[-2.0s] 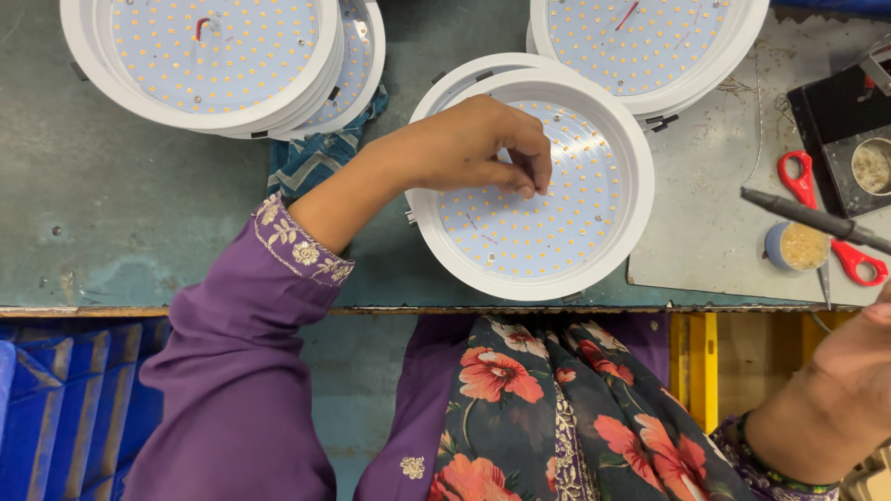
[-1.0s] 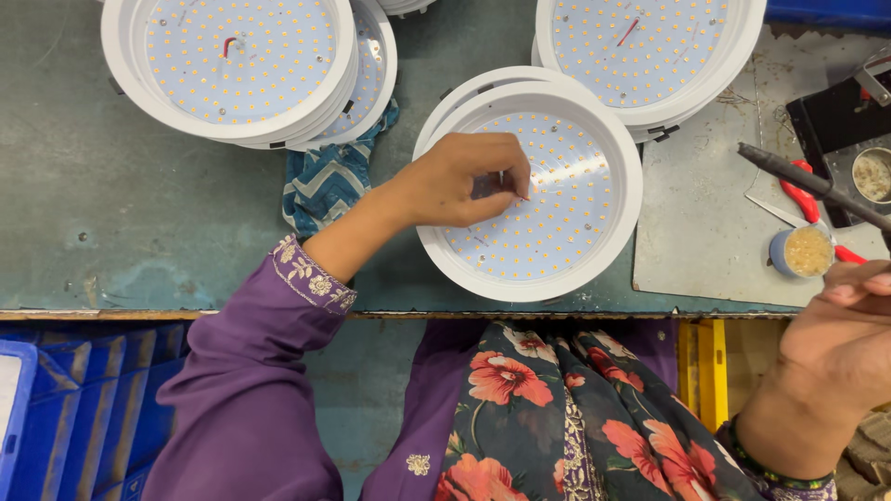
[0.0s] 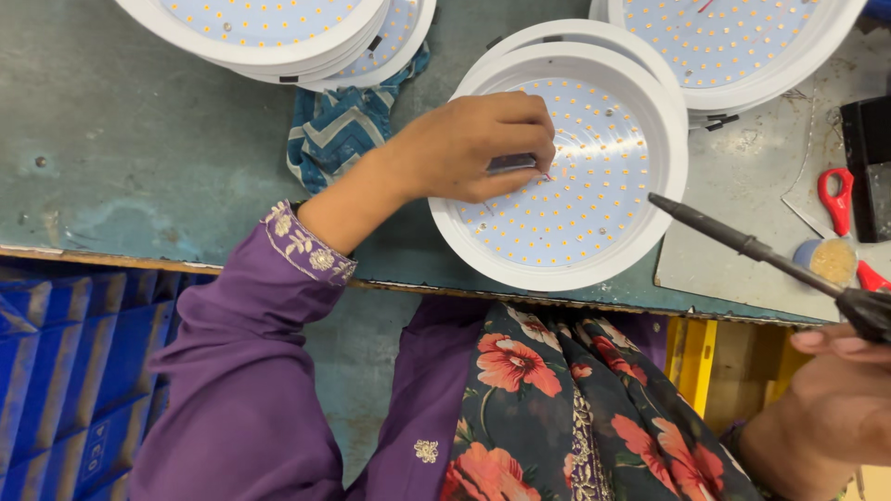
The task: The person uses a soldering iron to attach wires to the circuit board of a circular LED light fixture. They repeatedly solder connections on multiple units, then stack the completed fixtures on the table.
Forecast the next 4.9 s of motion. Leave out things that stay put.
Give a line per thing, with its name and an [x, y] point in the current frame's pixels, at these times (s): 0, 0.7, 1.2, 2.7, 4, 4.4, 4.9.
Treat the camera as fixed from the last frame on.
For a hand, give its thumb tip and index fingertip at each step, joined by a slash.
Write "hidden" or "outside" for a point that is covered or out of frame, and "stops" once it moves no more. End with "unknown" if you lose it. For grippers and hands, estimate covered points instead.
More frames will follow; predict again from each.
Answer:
blue-handled soldering iron: [835, 295] [757, 295] [683, 281] [670, 273] [662, 260] [688, 262] [846, 188]
right hand: outside/[832, 360] [856, 384]/[803, 327] [723, 332]/[760, 295] [709, 320]/[742, 281] [704, 306]/[741, 263] [755, 325]/[762, 282] outside

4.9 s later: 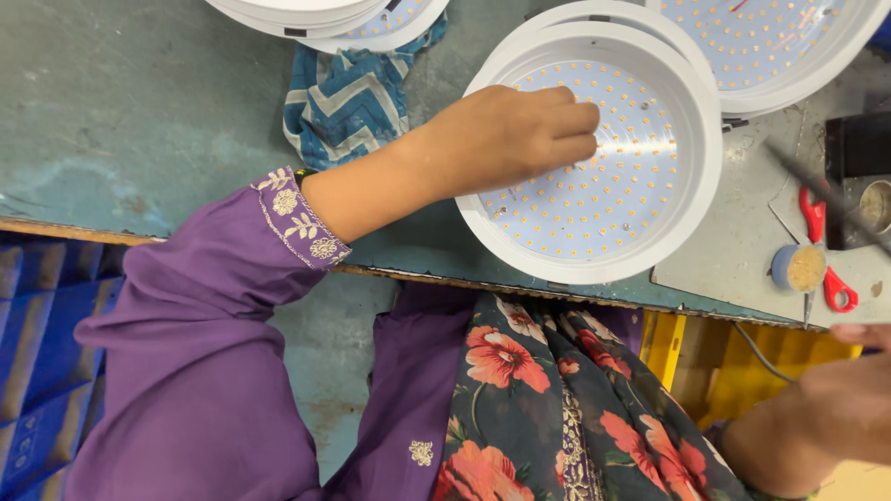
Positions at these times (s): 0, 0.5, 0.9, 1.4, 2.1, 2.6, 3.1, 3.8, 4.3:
blue-handled soldering iron: [849, 212] outside outside outside [861, 332] [825, 317] [813, 312] [740, 304] [711, 314]
round white LED fixture: [588, 153] [566, 140] [542, 121] [615, 225] [546, 225] stops
left hand: [558, 157]/[570, 145] [469, 138]/[432, 95] [453, 96]/[450, 35] [567, 163]/[584, 125] [624, 131]/[638, 107] [574, 205]/[577, 196] [596, 198]/[600, 185] [549, 228]/[557, 221] [544, 230]/[549, 220]
right hand: outside/[876, 349] outside/[873, 351] outside outside/[873, 413] outside/[831, 378] [889, 391]/[809, 359] [872, 389]/[797, 358] [797, 351]/[788, 331] [757, 347]/[756, 325]

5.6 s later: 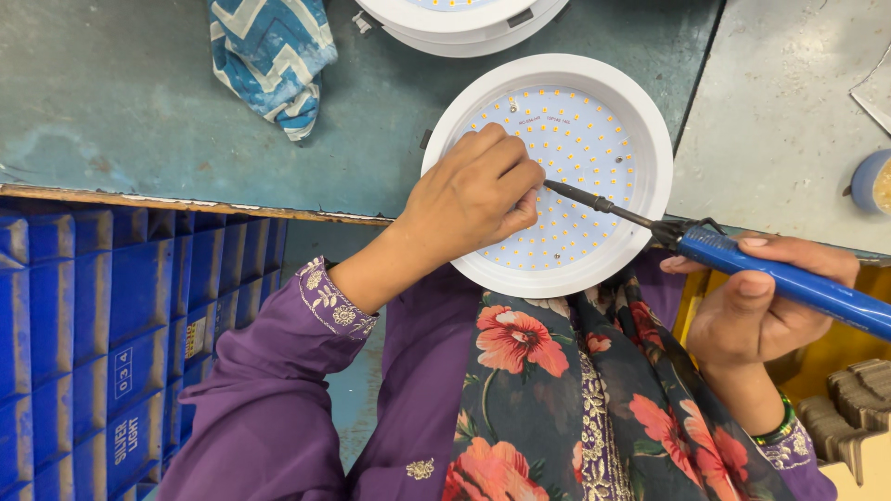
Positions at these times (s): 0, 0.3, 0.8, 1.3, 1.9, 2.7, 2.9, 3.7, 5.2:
blue-handled soldering iron: [713, 250] [710, 253] [709, 259] [769, 268] [808, 149] outside outside [886, 239] [830, 188]
round white LED fixture: [547, 175] [547, 175] [547, 175] [547, 175] [391, 242] outside stops
round white LED fixture: [452, 6] [452, 6] [452, 6] [452, 6] [452, 6] outside outside [555, 159] [555, 159]
blue zigzag-patterned cloth: [271, 58] [271, 58] [271, 58] [271, 58] [271, 58] [271, 58] [271, 58] [271, 58] [429, 80]
left hand: [526, 191]/[529, 181] [527, 188]/[526, 181] [526, 187]/[524, 183] [526, 189]/[524, 181] [342, 348]/[351, 332] [476, 28]/outside [460, 15]/outside [513, 198]/[503, 178] [525, 184]/[547, 163]
right hand: [750, 288]/[765, 251] [747, 291]/[768, 253] [737, 292]/[764, 257] [864, 332]/[842, 285] outside/[850, 261] outside outside outside [890, 258]/[827, 229]

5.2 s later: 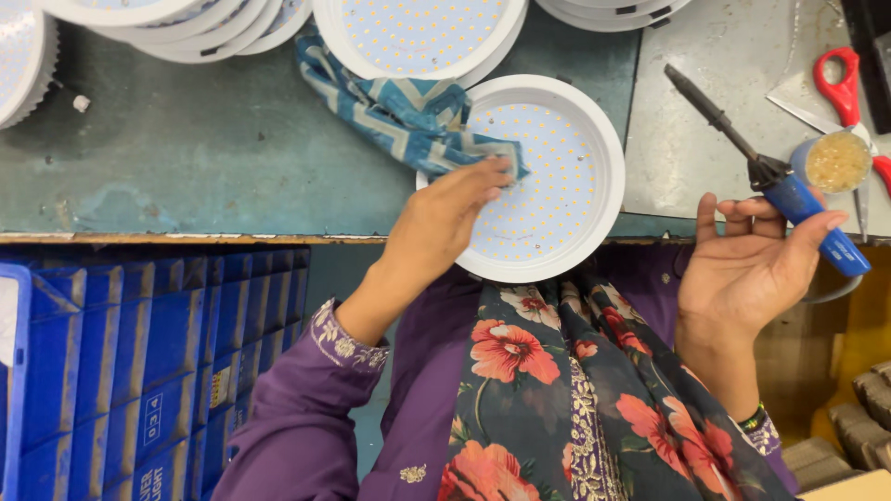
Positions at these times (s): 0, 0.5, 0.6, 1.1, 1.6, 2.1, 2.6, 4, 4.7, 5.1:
blue-handled soldering iron: [773, 178] [766, 186] [782, 185] [722, 167] [682, 165] [677, 166] [686, 161] [668, 181] stops
blue zigzag-patterned cloth: [411, 122] [394, 117] [391, 111] [334, 110] stops
left hand: [491, 193]/[505, 174] [490, 186]/[488, 172] [471, 181]/[466, 167] [469, 185]/[461, 161] [491, 188]/[489, 176] [527, 162]/[522, 157] [502, 172]/[497, 167] [518, 185]/[512, 173] [517, 186]/[506, 175] [523, 187]/[534, 170]
right hand: [837, 233]/[780, 215] [835, 233]/[786, 210] [848, 234]/[786, 218] [785, 215]/[754, 181] [749, 199]/[711, 171] [740, 197]/[702, 172] [749, 197]/[698, 188] [724, 203]/[684, 206] stops

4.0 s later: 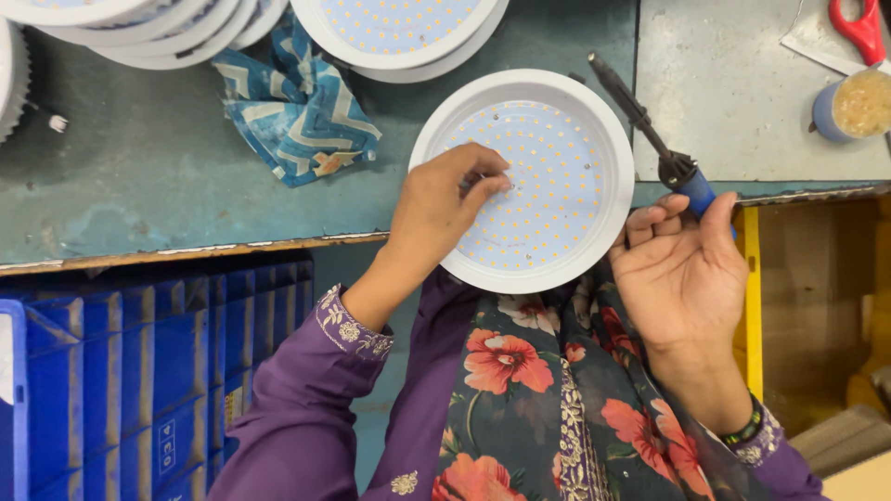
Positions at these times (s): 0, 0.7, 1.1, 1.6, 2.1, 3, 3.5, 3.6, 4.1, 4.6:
blue-handled soldering iron: [677, 167] [670, 162] [673, 164] [718, 182] [702, 246] [657, 259] stops
left hand: [510, 177]/[503, 164] [509, 178]/[497, 167] [516, 179]/[527, 161] [511, 180]/[505, 166] [504, 194]/[512, 179] [508, 194]/[503, 186] [502, 196]/[500, 189] [503, 196]/[500, 189] [508, 199]/[503, 186] [501, 194]/[500, 186]
right hand: [738, 190]/[693, 195] [733, 184]/[692, 203] [734, 183]/[694, 199] [801, 216]/[747, 202] [799, 296]/[765, 250] [691, 308]/[706, 266] [681, 303]/[702, 268] [680, 303]/[702, 267] [675, 302]/[700, 265] [691, 306]/[708, 266]

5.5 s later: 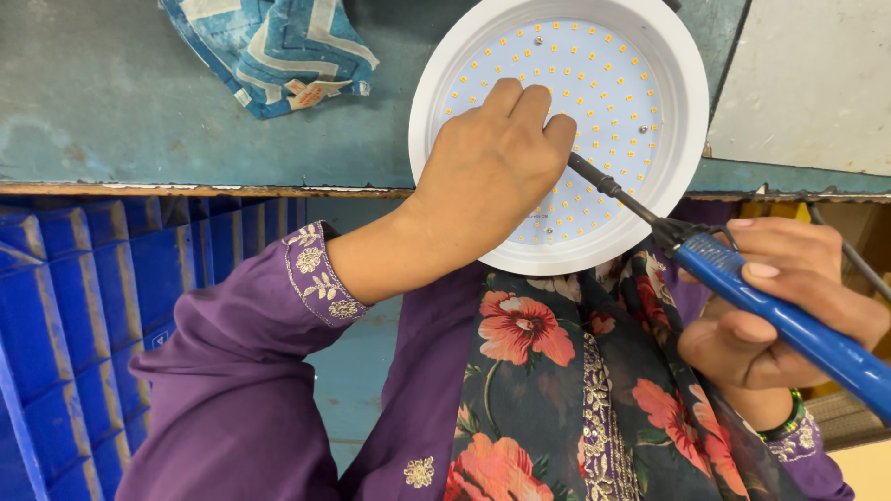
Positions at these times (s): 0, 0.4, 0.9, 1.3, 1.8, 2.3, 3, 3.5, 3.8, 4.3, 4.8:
blue-handled soldering iron: [717, 267] [701, 276] [768, 214] [765, 217] [736, 242] [731, 250] [772, 271] outside outside [882, 147] [858, 139]
round white LED fixture: [558, 129] [558, 129] [558, 129] [558, 129] [558, 129] [558, 129] [558, 129] [558, 129] [554, 154] [611, 80] [601, 83]
left hand: [533, 152]/[533, 142] [531, 154]/[533, 143] [527, 153]/[528, 146] [530, 155]/[528, 144] [540, 155]/[537, 148] [540, 154]/[538, 148] [533, 152]/[532, 143] [618, 114]/[671, 5] [564, 43]/[532, 24] [500, 69]/[476, 66] [594, 104]/[594, 90]
right hand: [755, 315]/[782, 269] [713, 324]/[757, 278] outside/[830, 230] [888, 286]/[836, 226] [801, 304]/[807, 246] [779, 312]/[801, 253] [858, 370]/[860, 294] outside outside outside/[857, 218] outside/[861, 188]

